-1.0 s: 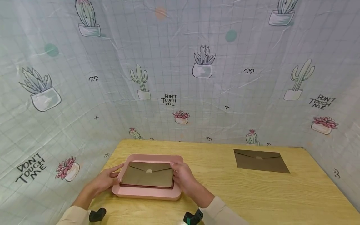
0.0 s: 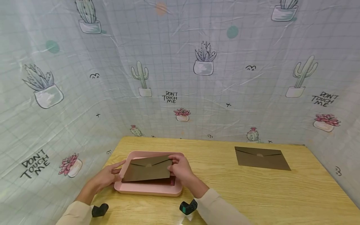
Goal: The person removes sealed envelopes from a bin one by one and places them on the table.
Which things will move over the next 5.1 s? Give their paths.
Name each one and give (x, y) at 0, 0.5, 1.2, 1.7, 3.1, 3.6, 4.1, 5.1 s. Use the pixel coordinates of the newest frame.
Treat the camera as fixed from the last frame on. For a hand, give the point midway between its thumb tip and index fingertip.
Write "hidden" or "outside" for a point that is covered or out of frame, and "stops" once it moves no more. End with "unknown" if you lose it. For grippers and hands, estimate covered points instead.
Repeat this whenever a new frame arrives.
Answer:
gold envelope: (148, 169) (149, 168) (155, 163) (162, 161) (181, 157) (188, 155) (195, 154) (205, 153)
right hand: (166, 163) (167, 163) (175, 158) (182, 156) (200, 153) (207, 152) (213, 151) (223, 151)

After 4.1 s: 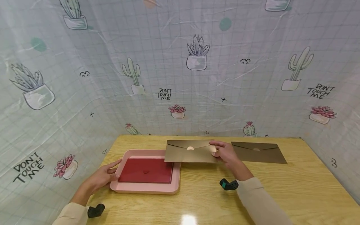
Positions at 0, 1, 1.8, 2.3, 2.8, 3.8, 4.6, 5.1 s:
gold envelope: (191, 151) (202, 150) (206, 148) stops
right hand: (210, 148) (220, 147) (224, 145) (226, 144) (226, 146) stops

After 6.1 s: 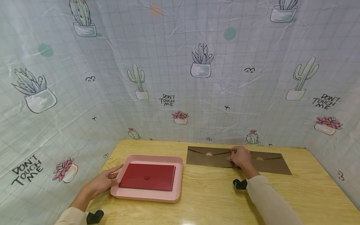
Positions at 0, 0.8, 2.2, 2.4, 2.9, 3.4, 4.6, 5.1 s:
right hand: (228, 155) (228, 155) (207, 164) (203, 167) (191, 171) (180, 172) (169, 165) (172, 161)

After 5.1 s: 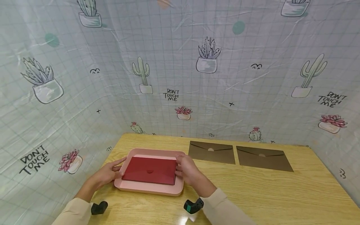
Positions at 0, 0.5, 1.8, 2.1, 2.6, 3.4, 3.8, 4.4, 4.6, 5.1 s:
red envelope: (150, 171) (150, 170) (149, 172) (149, 171) (148, 171) (150, 170) (153, 168) (159, 168) (161, 169) (166, 169)
right hand: (175, 156) (176, 157) (174, 161) (174, 161) (167, 166) (169, 168) (174, 166) (181, 165) (184, 165) (189, 166)

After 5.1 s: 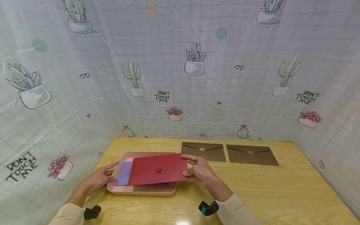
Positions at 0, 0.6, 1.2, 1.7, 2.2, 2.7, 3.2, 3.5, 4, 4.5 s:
red envelope: (159, 169) (166, 169) (174, 168) (184, 169) (191, 168) (198, 168) (203, 167) (208, 167) (215, 169) (222, 170)
right hand: (181, 164) (188, 164) (196, 164) (205, 164) (212, 165) (219, 164) (224, 163) (228, 164) (235, 165) (241, 166)

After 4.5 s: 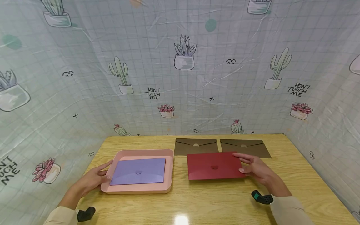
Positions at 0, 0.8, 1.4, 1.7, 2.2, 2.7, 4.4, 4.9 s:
red envelope: (215, 166) (226, 167) (233, 168) (237, 168) (242, 168) (246, 169) (254, 170) (254, 170)
right hand: (234, 162) (245, 163) (253, 164) (257, 164) (263, 165) (267, 166) (273, 168) (275, 168)

